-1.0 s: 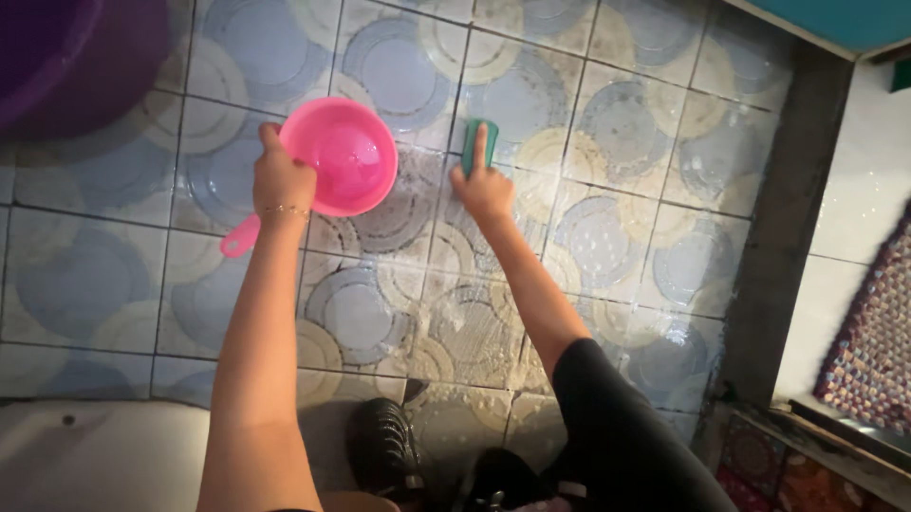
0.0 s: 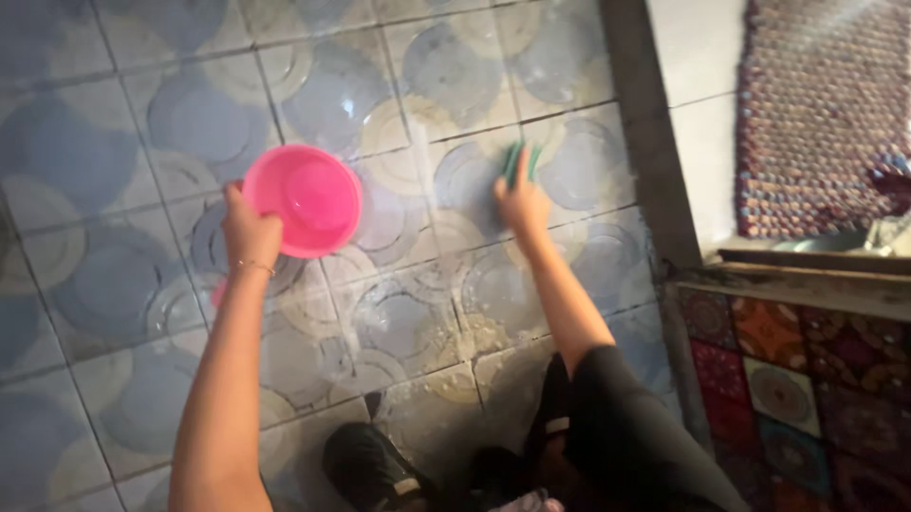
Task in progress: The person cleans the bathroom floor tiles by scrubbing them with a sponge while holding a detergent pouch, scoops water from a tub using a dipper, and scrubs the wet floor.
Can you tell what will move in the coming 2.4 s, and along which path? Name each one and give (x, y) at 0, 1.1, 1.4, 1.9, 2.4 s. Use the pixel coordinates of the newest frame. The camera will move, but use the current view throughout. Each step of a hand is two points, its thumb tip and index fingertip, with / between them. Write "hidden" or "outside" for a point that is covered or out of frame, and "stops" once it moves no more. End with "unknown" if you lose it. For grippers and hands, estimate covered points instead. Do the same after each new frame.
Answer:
pink plastic water dipper: (302, 202) (249, 139) outside outside (32, 317)
green scrubbing sponge: (521, 164) (555, 195) (353, 194) (267, 197) (324, 152)
left hand: (268, 214)/(247, 183) (245, 182)/(207, 154) (2, 209)/outside outside (81, 307)/(74, 317)
right hand: (499, 185)/(531, 149) (540, 210)/(570, 171) (369, 219)/(349, 162) (310, 216)/(242, 191) (348, 163)/(303, 144)

